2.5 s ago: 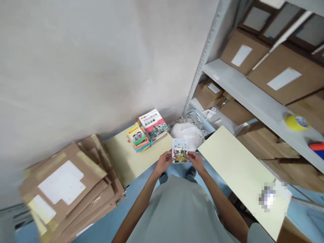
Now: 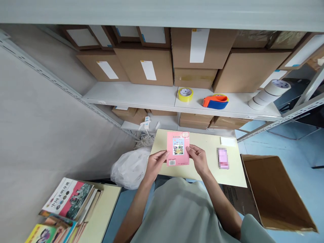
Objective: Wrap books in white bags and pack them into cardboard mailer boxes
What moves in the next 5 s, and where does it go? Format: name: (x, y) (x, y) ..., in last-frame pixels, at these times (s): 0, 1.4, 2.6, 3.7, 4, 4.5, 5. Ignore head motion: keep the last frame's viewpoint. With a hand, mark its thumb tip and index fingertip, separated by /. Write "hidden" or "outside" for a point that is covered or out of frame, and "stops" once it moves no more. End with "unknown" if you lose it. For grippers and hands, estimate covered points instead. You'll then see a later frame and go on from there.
small picture book with blue front and pink back: (178, 148) (176, 151) (174, 155) (177, 151) (187, 153) (170, 156) (168, 157)
left hand: (170, 151)/(171, 150) (167, 155)/(166, 150) (160, 162)/(163, 158) (173, 160)/(176, 158) (185, 171)/(191, 171) (167, 157)/(167, 152) (166, 161)/(165, 154)
right hand: (187, 147)/(183, 146) (183, 150)/(181, 150) (183, 154)/(180, 153) (181, 155)/(182, 153) (181, 159)/(179, 156) (172, 163)/(172, 162) (172, 160)/(171, 160)

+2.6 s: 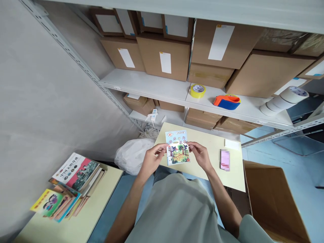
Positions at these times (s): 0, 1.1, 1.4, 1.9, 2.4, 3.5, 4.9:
small picture book with blue front and pink back: (178, 147) (181, 144) (191, 147) (173, 148) (171, 149) (163, 134) (163, 134)
left hand: (167, 149)/(169, 147) (179, 149)/(181, 148) (189, 161)/(195, 163) (172, 147)/(172, 143) (169, 152)/(169, 146) (143, 150)/(144, 145) (141, 146)/(146, 146)
right hand: (190, 146)/(185, 145) (187, 146)/(187, 145) (186, 150)/(184, 148) (177, 153)/(177, 152) (176, 151)/(175, 151) (162, 145)/(165, 145) (152, 131)/(155, 135)

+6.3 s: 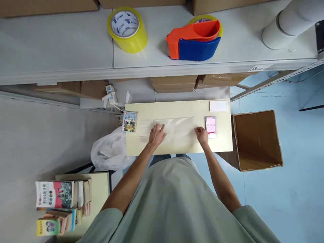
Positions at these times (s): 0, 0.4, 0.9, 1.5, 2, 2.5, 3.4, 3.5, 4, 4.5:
small picture book with blue front and pink back: (129, 122) (129, 122) (129, 122) (129, 122) (130, 122) (130, 119) (146, 119) (160, 121) (184, 131) (181, 131)
left hand: (166, 133)/(164, 125) (168, 140)/(161, 121) (161, 139)/(153, 121) (171, 138)/(164, 124) (142, 129)/(137, 121) (135, 124)/(127, 120) (147, 127)/(146, 122) (160, 129)/(160, 124) (184, 141)/(183, 131) (177, 131)/(175, 128)
right hand: (195, 128)/(195, 130) (176, 129)/(178, 120) stops

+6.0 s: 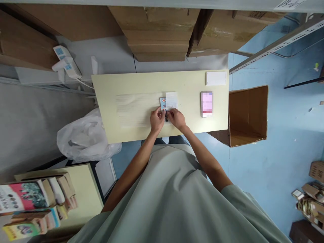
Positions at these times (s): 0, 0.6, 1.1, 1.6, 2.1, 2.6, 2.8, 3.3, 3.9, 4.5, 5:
small picture book with blue front and pink back: (167, 109) (167, 108) (167, 107) (164, 109) (153, 112) (151, 111) (152, 111) (164, 109) (154, 112) (146, 114) (146, 115)
translucent white wrapping bag: (148, 110) (147, 110) (147, 109) (143, 110) (137, 113) (136, 111) (139, 109) (151, 110) (147, 113) (145, 114) (145, 115)
left hand: (164, 111)/(162, 107) (171, 114)/(169, 112) (177, 114)/(169, 112) (168, 115)/(170, 114) (155, 122)/(157, 122) (143, 115)/(141, 110) (146, 112)/(146, 103) (160, 116)/(156, 107) (153, 122)/(148, 110) (144, 127)/(134, 113) (145, 122)/(140, 121)
right hand: (168, 113)/(168, 115) (170, 102)/(168, 100) (174, 107)/(168, 104) (170, 103)/(169, 97) (154, 97)/(154, 97) (152, 96)/(151, 98) (152, 96)/(152, 98) (172, 113)/(174, 109) (162, 118)/(160, 116) (143, 125)/(142, 121) (158, 120)/(158, 118)

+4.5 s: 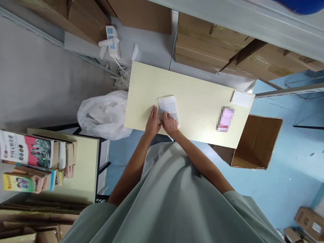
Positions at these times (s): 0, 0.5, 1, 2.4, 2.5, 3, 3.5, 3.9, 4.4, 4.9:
small picture book with blue front and pink back: (169, 111) (168, 111) (149, 95) (144, 89) stops
translucent white wrapping bag: (168, 111) (167, 111) (149, 95) (144, 89) stops
left hand: (161, 122)/(157, 106) (163, 118)/(159, 116) (142, 100)/(143, 99) (46, 224)/(50, 213) (32, 241)/(41, 228) outside outside outside outside outside/(119, 203)
right hand: (161, 120)/(161, 116) (176, 119)/(176, 117) (157, 105)/(158, 104) (91, 198)/(95, 188) (85, 210)/(90, 199) outside outside outside outside (185, 224)/(189, 205)

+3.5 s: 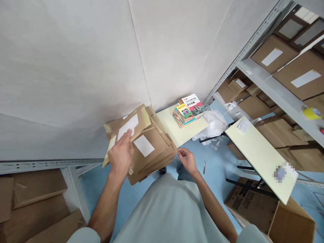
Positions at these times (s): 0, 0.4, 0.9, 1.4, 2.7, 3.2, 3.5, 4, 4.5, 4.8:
cardboard mailer box with white labels: (127, 132) (172, 119) (260, 147) (293, 161) (286, 143) (286, 143) (294, 144) (295, 143) (291, 142) (292, 141)
left hand: (129, 143)/(132, 129) (159, 126)/(154, 124) (241, 138)/(227, 134) (275, 150)/(258, 145) (276, 138)/(268, 137) (270, 133)/(259, 137) (281, 133)/(268, 134) (279, 137)/(267, 136) (277, 136)/(265, 135) (277, 134)/(266, 130)
right hand: (179, 153)/(176, 152) (202, 140)/(201, 138) (268, 162)/(262, 158) (292, 180)/(286, 179) (287, 155)/(280, 153) (294, 151)/(282, 148) (298, 153)/(287, 150) (299, 149)/(289, 147) (293, 149)/(284, 149) (298, 151)/(289, 151)

